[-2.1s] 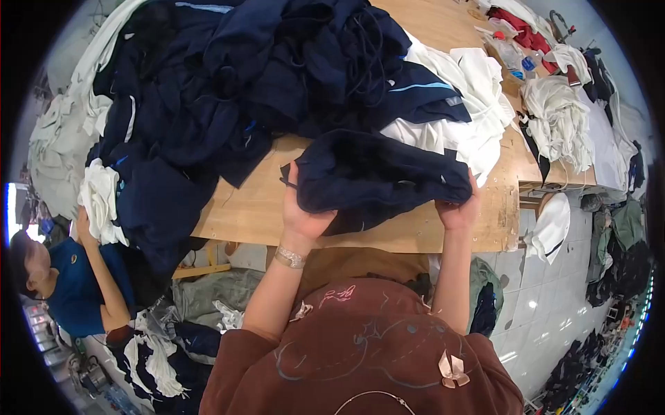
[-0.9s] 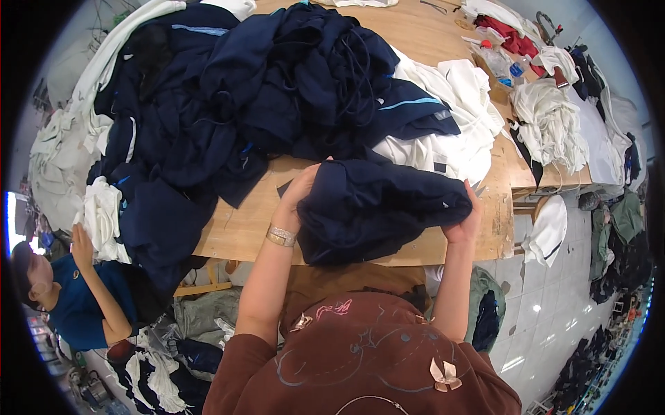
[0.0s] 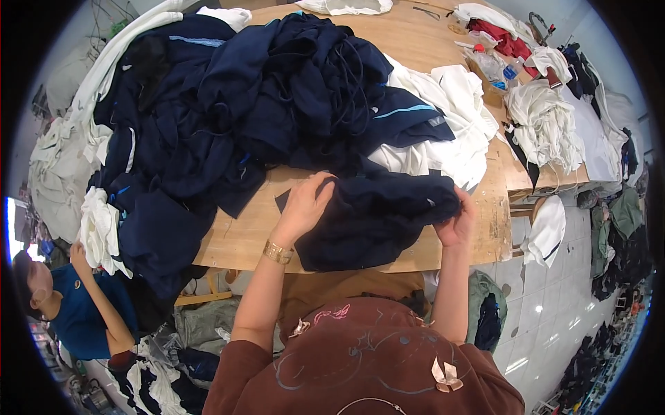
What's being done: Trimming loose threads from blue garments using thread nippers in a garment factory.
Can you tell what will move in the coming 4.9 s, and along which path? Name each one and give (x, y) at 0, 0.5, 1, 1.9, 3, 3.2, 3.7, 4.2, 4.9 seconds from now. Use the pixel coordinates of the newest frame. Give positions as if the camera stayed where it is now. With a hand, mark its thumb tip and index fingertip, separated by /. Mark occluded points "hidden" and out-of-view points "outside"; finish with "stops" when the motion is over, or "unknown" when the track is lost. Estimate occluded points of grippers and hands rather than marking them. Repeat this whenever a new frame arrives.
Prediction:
navy blue trousers: (369, 216) (359, 225) (347, 219) (341, 218) (182, 95) (152, 75) (140, 64) stops
navy trousers with light blue trim: hidden hidden hidden hidden hidden hidden hidden (239, 63) (255, 68)
red-handled thread nippers: hidden (424, 186) (426, 195) (452, 206) (497, 192) (482, 188) (465, 186) (451, 184) (446, 195)
left hand: (334, 187)/(333, 177) (341, 204)/(334, 198) (289, 192)/(283, 185) (255, 238)/(252, 232) (71, 56)/(78, 46) unknown
right hand: (457, 187)/(445, 181) (412, 180)/(418, 170) (410, 197)/(426, 187) (441, 203)/(446, 199) (477, 191)/(476, 182) (470, 184)/(467, 182) (450, 183)/(449, 182) (438, 182)/(437, 182) (424, 197)/(425, 195)

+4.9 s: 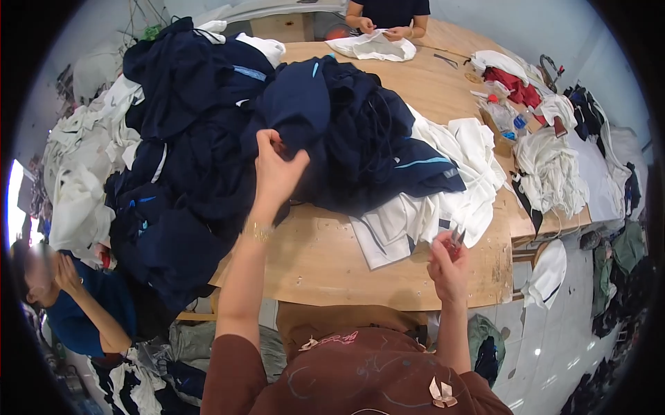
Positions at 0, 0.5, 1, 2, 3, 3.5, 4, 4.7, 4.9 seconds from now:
navy trousers with light blue trim: (294, 109) (349, 180) (389, 246) (335, 228) (271, 146) (278, 145) (309, 144) (305, 140) (323, 137)
red-handled thread nippers: (455, 242) (445, 243) (458, 243) (490, 242) (471, 240) (460, 244) (460, 249) (418, 242) (425, 240)
left hand: (301, 152)/(278, 137) (368, 244)/(361, 198) (332, 216)/(339, 211) (342, 258)/(327, 225) (342, 162)/(341, 176) (340, 143)/(330, 154) (279, 188)/(283, 185) (343, 205)/(333, 208) (337, 159)/(333, 157)
right hand: (436, 243)/(436, 241) (413, 244)/(420, 231) (456, 216)/(450, 201) (469, 239)/(465, 207) (464, 234)/(453, 231) (450, 240)/(438, 239) (448, 242)/(438, 242) (413, 239)/(404, 243) (417, 236)/(409, 241)

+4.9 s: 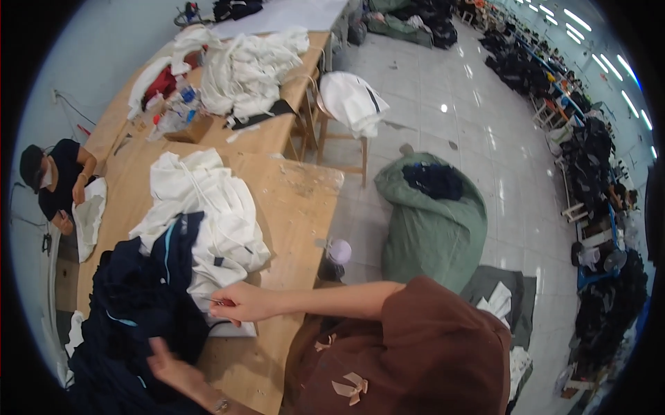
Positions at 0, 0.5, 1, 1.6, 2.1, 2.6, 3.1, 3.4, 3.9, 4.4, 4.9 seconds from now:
navy trousers with light blue trim: (140, 342) (156, 351) (163, 386) (188, 364) stops
red-handled thread nippers: (220, 302) (226, 277) (219, 280) (232, 300) (234, 343) (228, 338) (228, 337) (228, 336) stops
left hand: (152, 350)/(153, 347) (139, 376)/(134, 365) outside (202, 351)/(203, 335) (206, 354)/(210, 345) (204, 351)/(205, 341) (206, 354)/(212, 349) (209, 350)/(210, 342) stops
right hand: (211, 314)/(218, 318) (213, 288)/(216, 294) (210, 287)/(214, 294) (227, 318)/(218, 311) (226, 348)/(219, 346) (232, 347)/(223, 334) (235, 342)/(227, 332) (235, 342)/(228, 331) (236, 341)/(230, 330) stops

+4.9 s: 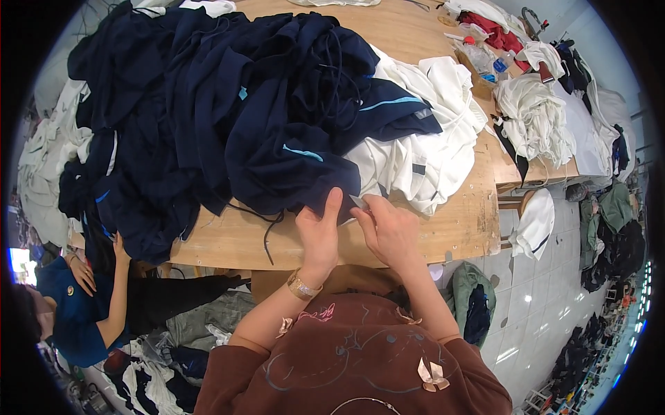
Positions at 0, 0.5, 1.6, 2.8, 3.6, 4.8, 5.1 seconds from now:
navy trousers with light blue trim: (283, 161) (324, 215) (349, 154) (327, 160) (319, 172) (321, 163) (318, 164)
red-handled thread nippers: (361, 204) hidden (479, 171) (407, 223) (395, 232) (390, 238) (392, 202)
left hand: (335, 191)/(337, 186) (293, 314)/(326, 235) (267, 181)/(268, 174) (246, 159)/(259, 149) (236, 175)/(251, 161) (345, 176)/(346, 175) (350, 188)/(343, 186)
right hand: (357, 212)/(368, 202) (371, 175)/(361, 176) (461, 157)/(466, 150) (390, 218)/(395, 210) (382, 227)/(386, 219) (369, 241)/(373, 226) (381, 204)/(391, 196)

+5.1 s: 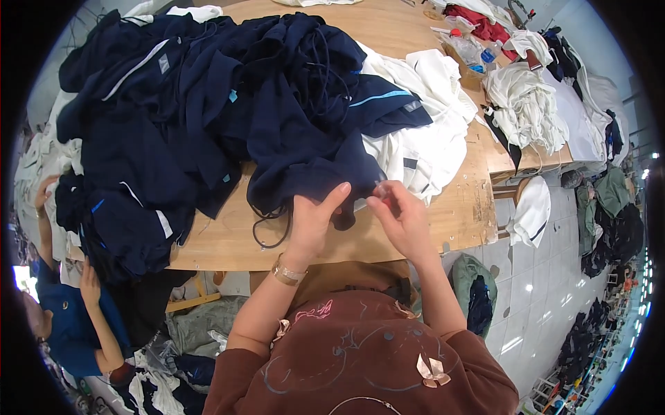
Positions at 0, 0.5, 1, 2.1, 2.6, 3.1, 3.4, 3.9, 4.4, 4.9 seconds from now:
navy trousers with light blue trim: (310, 161) (311, 162) (308, 161) (267, 72) (137, 30) (128, 40) stops
navy trousers with drawstring: hidden hidden hidden hidden hidden (324, 62) (324, 62) (324, 62) (312, 58) (363, 82)
red-handled thread nippers: (384, 194) (381, 203) (381, 189) (508, 191) (488, 198) (486, 211) (485, 202) (474, 187) stops
right hand: (374, 197)/(384, 189) (362, 206)/(378, 202) (366, 200)/(378, 197) (464, 187)/(464, 189) (451, 194)/(455, 196) (453, 206)/(458, 208) (463, 199)/(467, 202) (445, 174)/(458, 161) (316, 101)/(315, 82) (390, 141)/(394, 129)

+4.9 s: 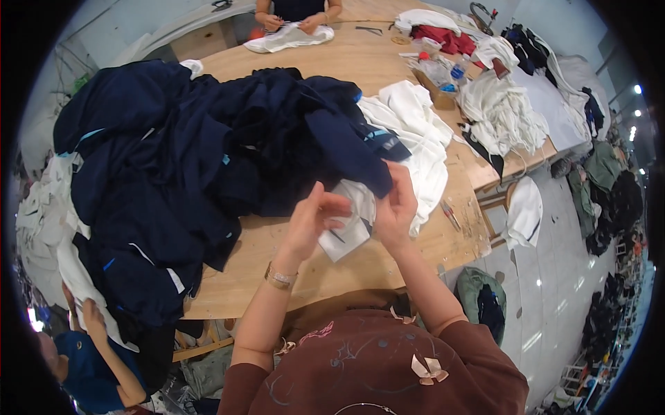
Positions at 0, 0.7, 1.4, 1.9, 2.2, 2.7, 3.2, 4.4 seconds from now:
navy trousers with drawstring: (341, 137) (334, 160) (336, 165) (331, 165) (331, 164) (330, 163) (331, 163) (340, 165)
red-handled thread nippers: (451, 216) (453, 212) (413, 211) (393, 222) (370, 233) (365, 230) (361, 230) (416, 201)
left hand: (313, 181)/(343, 201) (334, 215)/(334, 223) (330, 211)/(337, 203) (325, 215)/(332, 210) (321, 215)/(331, 209) (322, 216)/(330, 207) (322, 217)/(331, 208) (332, 203)/(323, 198)
right hand: (373, 186)/(374, 175) (453, 217)/(463, 215) (406, 211)/(403, 210) (372, 221)/(378, 223) (357, 236)/(373, 239) (354, 236)/(374, 240) (354, 238)/(375, 242) (390, 214)/(400, 217)

